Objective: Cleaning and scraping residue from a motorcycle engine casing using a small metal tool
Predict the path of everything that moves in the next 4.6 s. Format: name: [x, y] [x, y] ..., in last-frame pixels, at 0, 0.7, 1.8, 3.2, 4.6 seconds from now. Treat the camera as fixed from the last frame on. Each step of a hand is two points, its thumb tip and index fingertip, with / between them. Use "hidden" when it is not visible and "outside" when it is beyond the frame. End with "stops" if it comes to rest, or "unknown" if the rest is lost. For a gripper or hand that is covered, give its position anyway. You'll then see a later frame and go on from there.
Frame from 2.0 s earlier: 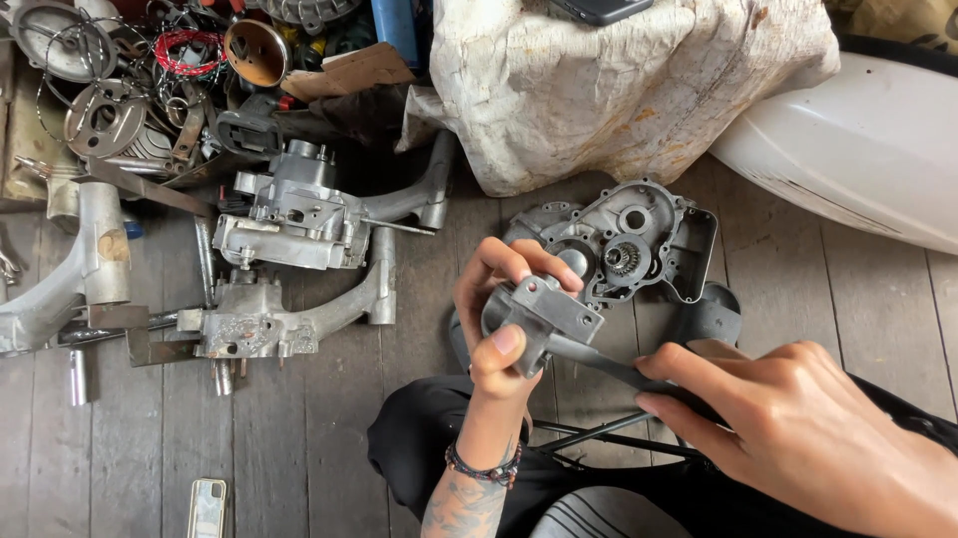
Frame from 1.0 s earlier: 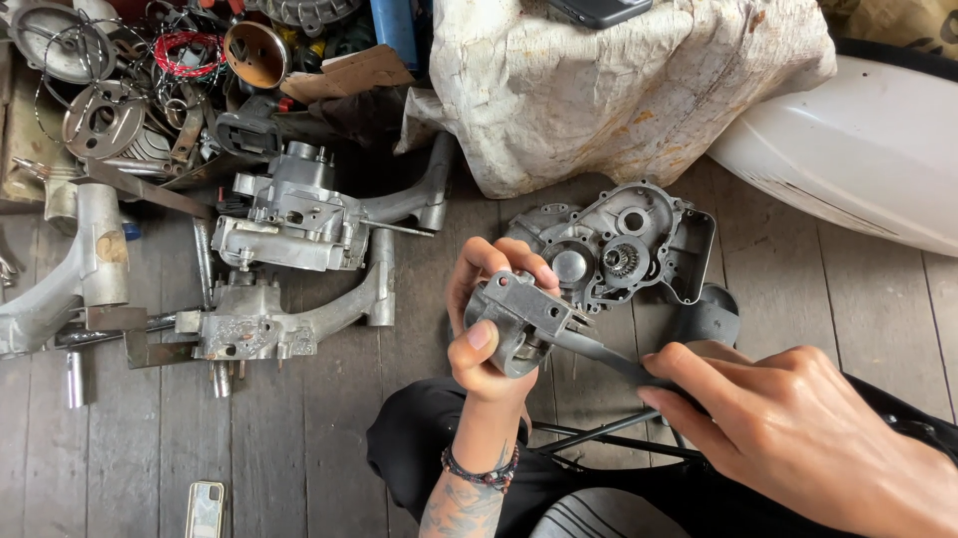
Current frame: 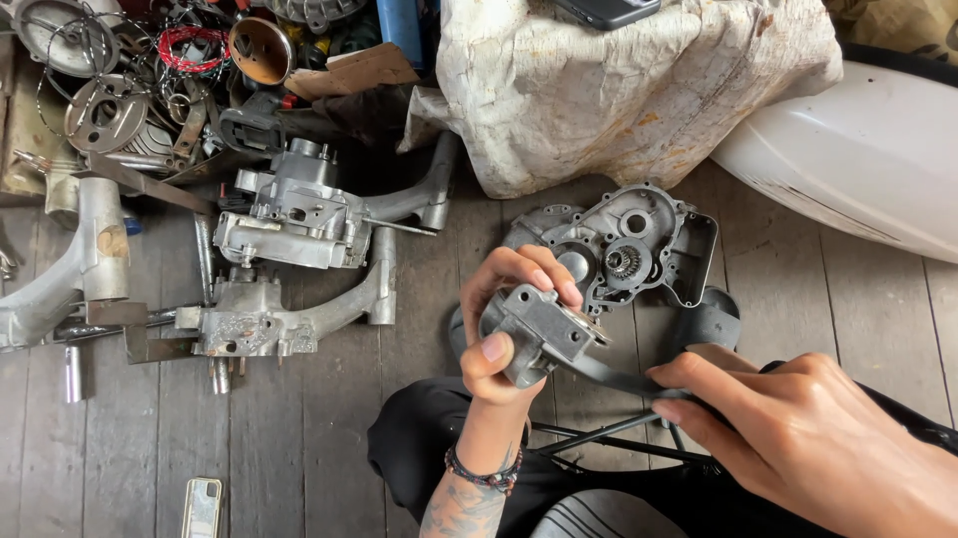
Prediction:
small gray metal housing: [533, 332] [550, 308] [523, 286] [545, 294] [553, 299]
dark gray long-handled brush: [653, 389] [662, 372] [643, 364] [679, 361] [694, 371]
left hand: [504, 336]/[548, 294] [541, 317]/[560, 269] [494, 285]/[517, 241] [503, 265]/[553, 234] [520, 279]/[560, 241]
right hand: [668, 410]/[666, 383] [683, 402]/[687, 371] [692, 409]/[654, 361] [728, 399]/[706, 343] [751, 410]/[720, 355]

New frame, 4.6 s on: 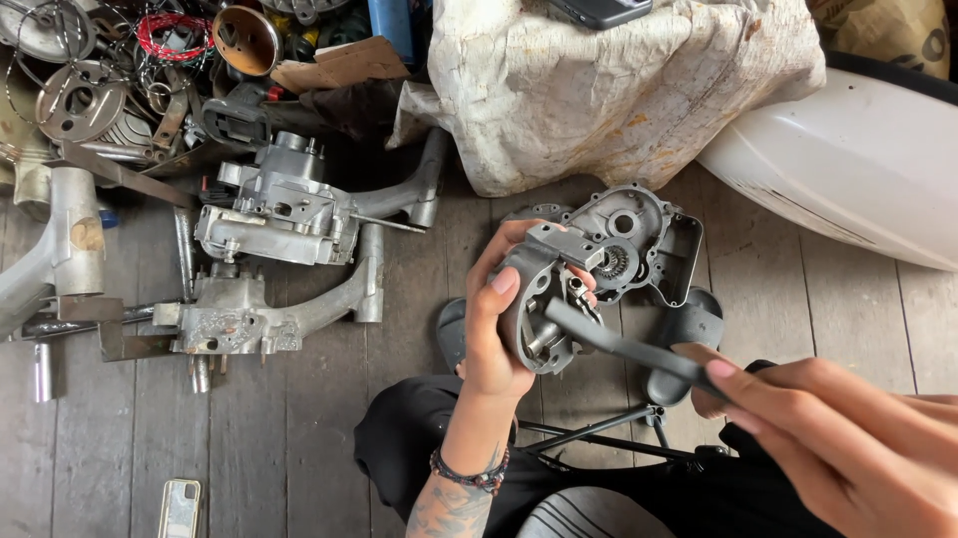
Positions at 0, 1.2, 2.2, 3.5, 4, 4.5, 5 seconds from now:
small gray metal housing: [546, 296] [540, 289] [527, 290] [511, 289] [516, 296] [508, 302] [518, 318]
dark gray long-handled brush: [686, 368] [690, 363] [642, 326] [658, 324] [651, 331] [653, 350] [627, 341]
left hand: [514, 275]/[553, 237] [516, 273]/[546, 233] [464, 280]/[512, 242] [464, 297]/[496, 232] [480, 305]/[505, 241] [464, 307]/[500, 258] [498, 326]/[525, 282]
right hand: [742, 406]/[712, 352] [746, 389]/[720, 348] [684, 359]/[660, 306] [701, 329]/[676, 329] [675, 346]/[660, 335] [682, 357]/[671, 351] [660, 349]/[652, 335]

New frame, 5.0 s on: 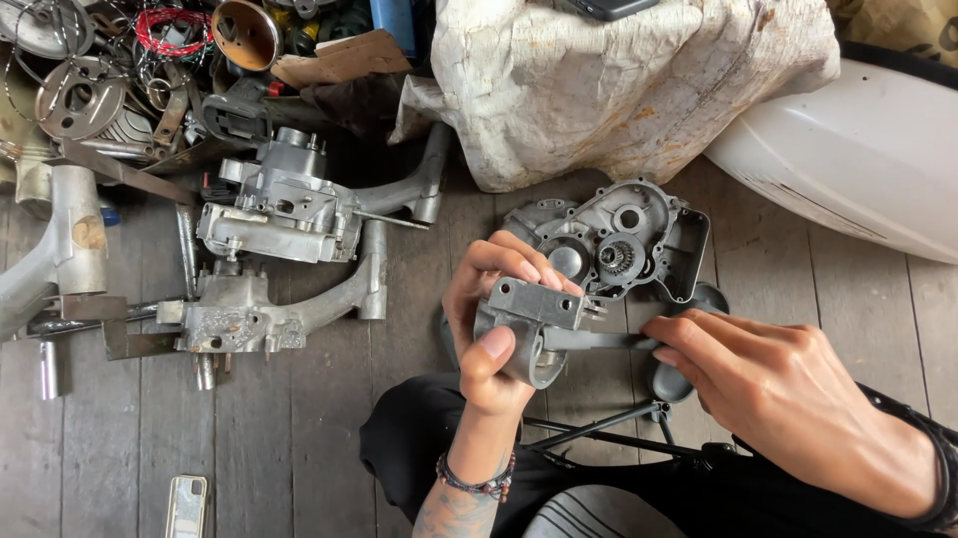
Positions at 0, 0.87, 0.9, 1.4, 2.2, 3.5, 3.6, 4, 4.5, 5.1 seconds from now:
small gray metal housing: [527, 323] [521, 329] [520, 329] [517, 326] [521, 326] [536, 346] [541, 348] [542, 352] [549, 356] [553, 350]
dark gray long-handled brush: [636, 342] [650, 376] [650, 373] [644, 346] [642, 354] [623, 419] [624, 412] [613, 425] [610, 413] [627, 455]
left hand: [507, 331]/[533, 286] [491, 334]/[521, 286] [490, 334]/[520, 285] [493, 337]/[519, 285] [497, 335]/[523, 287] [505, 351]/[540, 304] [514, 358]/[547, 307] [516, 362]/[549, 315] [525, 369]/[556, 316] [528, 359]/[560, 312]
right hand: [670, 351]/[662, 337] [675, 374]/[664, 388] [676, 373]/[665, 386] [681, 361]/[665, 339] [679, 374]/[665, 348] [696, 376]/[588, 361] [696, 379]/[595, 359] [689, 382]/[594, 372] [709, 382]/[613, 364] [649, 448]/[635, 373]

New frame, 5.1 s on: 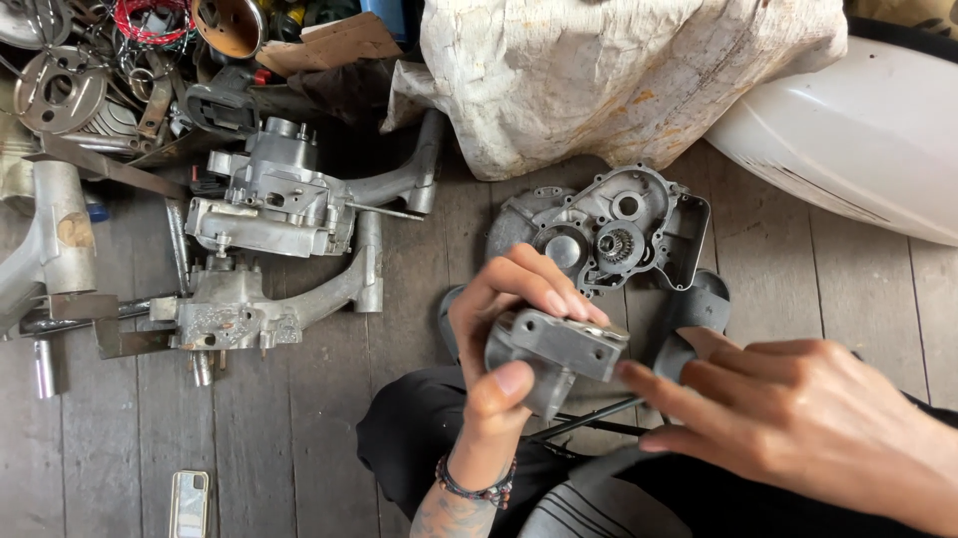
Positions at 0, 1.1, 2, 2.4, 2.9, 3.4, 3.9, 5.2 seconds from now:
small gray metal housing: [551, 356] [572, 294] [677, 305] [620, 276] [613, 275] [592, 282] [562, 277] [625, 273]
dark gray long-handled brush: [629, 456] outside [900, 380] [795, 347] [808, 317] [822, 306] [865, 309] [881, 282]
left hand: [525, 367]/[557, 314] [522, 287]/[568, 241] [650, 303]/[679, 254] [592, 270]/[613, 233] [583, 265]/[605, 229] [570, 270]/[594, 226] [507, 239]/[579, 218] [641, 295]/[643, 221]
right hand: [651, 448]/[636, 371] outside [887, 405]/[743, 328] [783, 364]/[682, 310] [797, 320]/[714, 293] [812, 303]/[723, 292] [850, 335]/[784, 314] [831, 294]/[757, 324]

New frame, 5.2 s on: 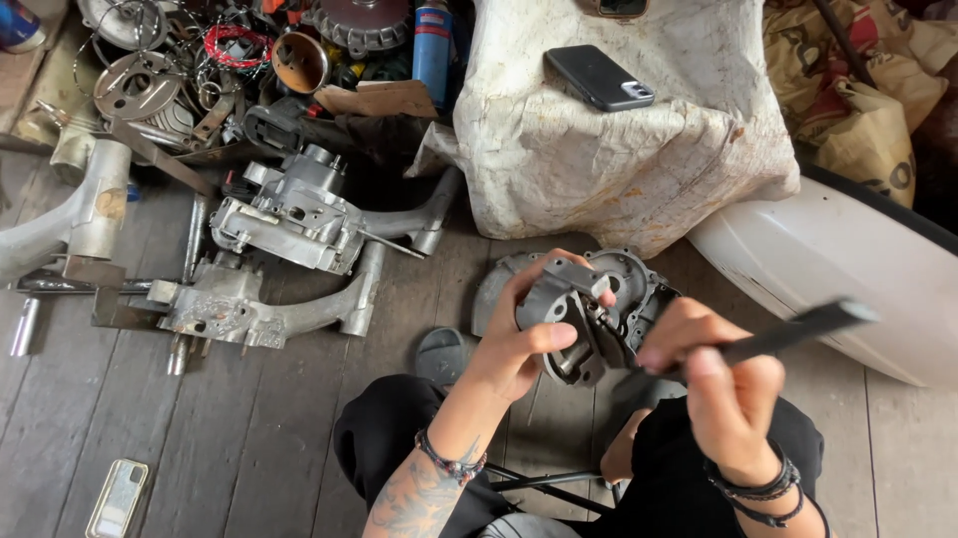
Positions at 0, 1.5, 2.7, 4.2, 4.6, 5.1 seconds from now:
small gray metal housing: [566, 314] [572, 326] [534, 300] [552, 330] [548, 317] [555, 324]
dark gray long-handled brush: [741, 347] [699, 313] [632, 388] [763, 401] [745, 389] [678, 426]
left hand: [573, 331]/[588, 277] [583, 349]/[607, 243] [543, 303]/[539, 218] [550, 331]/[589, 261] [566, 336]/[585, 282] [542, 283]/[580, 288]
right hand: [703, 348]/[658, 371] [599, 327]/[652, 309] [572, 399]/[567, 351] [850, 429]/[740, 332] [784, 401]/[755, 381] [654, 430]/[625, 406]

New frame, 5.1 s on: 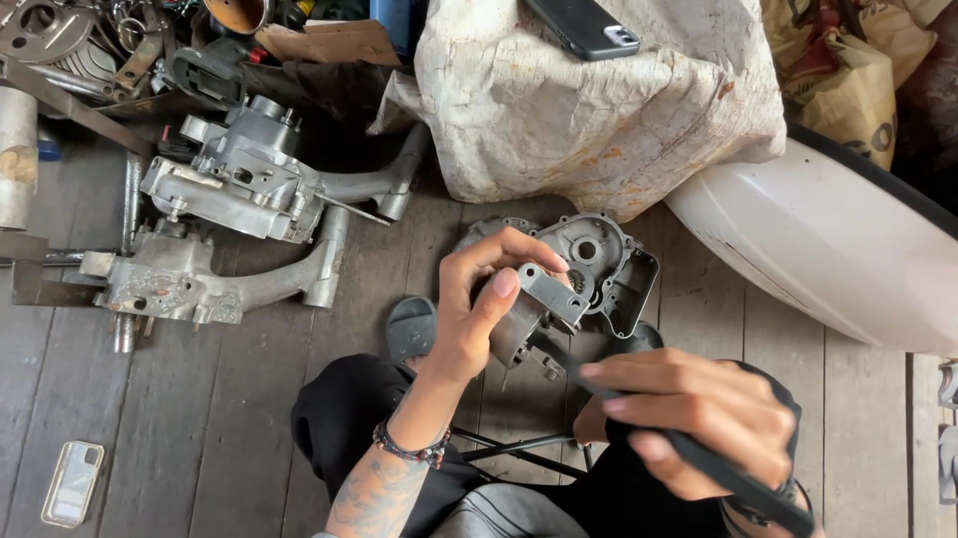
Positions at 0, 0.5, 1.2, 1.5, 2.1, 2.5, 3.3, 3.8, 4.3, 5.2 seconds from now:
small gray metal housing: [531, 314] [540, 322] [536, 324] [535, 324] [540, 325] [535, 326] [534, 324] [560, 324] [554, 331] [506, 336]
dark gray long-handled brush: [666, 430] [661, 444] [673, 435] [666, 449] [678, 444] [673, 445] [661, 439] [694, 426] [695, 414] [635, 435]
left hand: [516, 270]/[560, 271] [525, 276]/[571, 284] [538, 288]/[568, 296] [537, 284]/[568, 296] [542, 288]/[572, 296] [537, 290]/[567, 298] [530, 279]/[561, 287] [567, 276]/[588, 296] [562, 278]/[586, 298] [484, 300]/[532, 312]
right hand: [641, 437]/[608, 405] [625, 432]/[602, 403] [648, 429]/[619, 402] [634, 433]/[610, 408] [647, 446]/[617, 416] [648, 438]/[620, 408] [652, 445]/[643, 420] [657, 412]/[643, 405] [657, 398]/[642, 394] [674, 508]/[651, 455]

